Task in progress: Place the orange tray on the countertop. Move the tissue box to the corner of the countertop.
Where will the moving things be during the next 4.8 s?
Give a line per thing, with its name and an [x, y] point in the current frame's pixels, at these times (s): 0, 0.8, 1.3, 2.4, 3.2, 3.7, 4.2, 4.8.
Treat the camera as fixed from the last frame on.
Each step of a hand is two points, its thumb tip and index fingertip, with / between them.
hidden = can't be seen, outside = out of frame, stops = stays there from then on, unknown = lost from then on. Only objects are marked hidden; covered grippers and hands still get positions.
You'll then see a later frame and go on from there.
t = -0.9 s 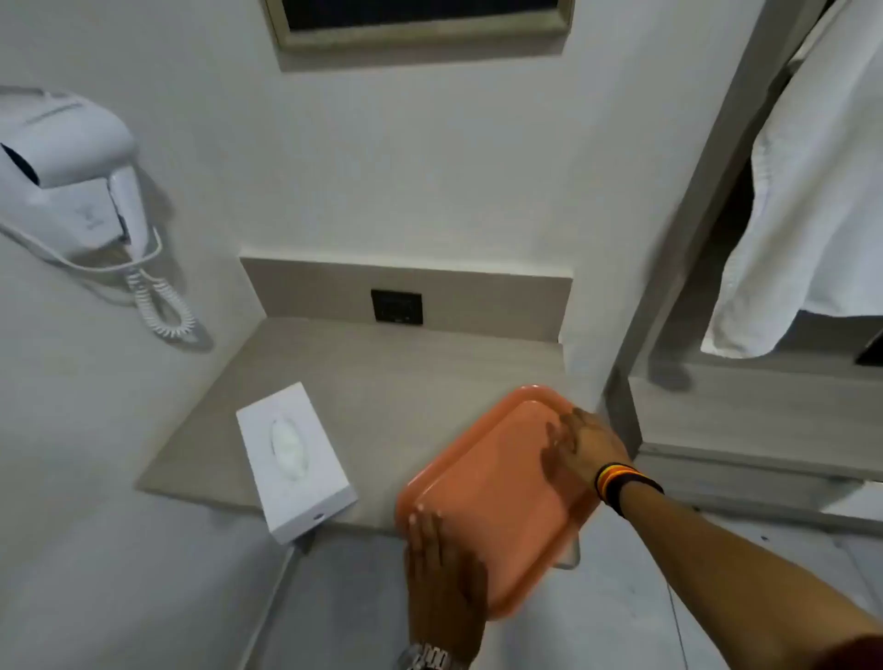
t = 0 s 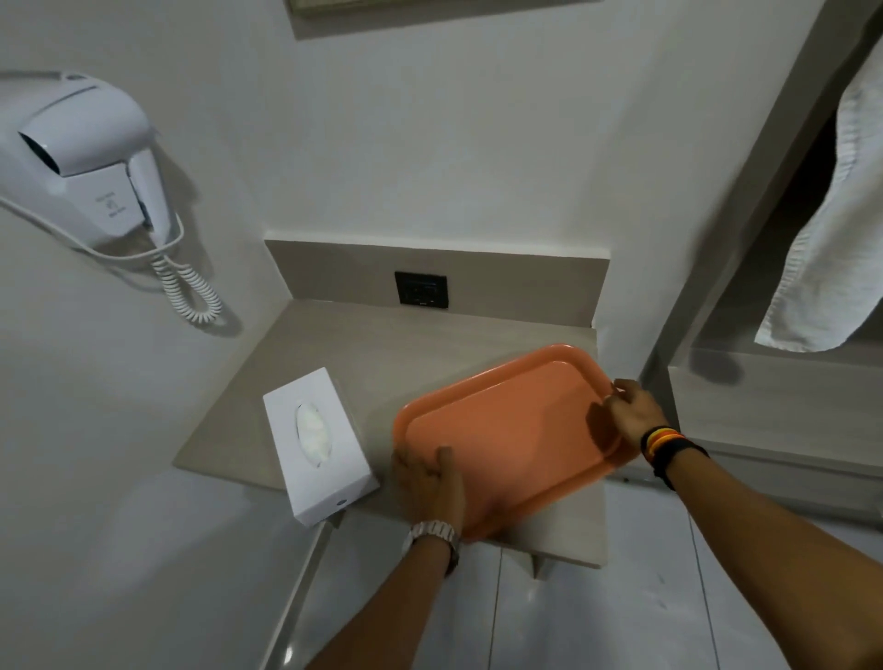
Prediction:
orange tray: [513, 439] [433, 348] stops
white tissue box: [319, 443] [319, 443] [319, 443] [319, 443] [319, 443] [314, 438] [292, 417] [264, 353]
left hand: [441, 443]/[399, 439] [369, 297]/[352, 307] [371, 314]/[348, 318] [412, 421]/[403, 386] [394, 402]/[388, 370] [290, 460]/[272, 449] [271, 427]/[269, 414] [238, 347]/[250, 343]
right hand: [609, 401]/[614, 386] [507, 353]/[520, 351] [500, 356]/[514, 357] [427, 425]/[442, 389] [420, 413]/[427, 375] [333, 433]/[335, 415] [304, 424]/[311, 401] [261, 366]/[290, 354]

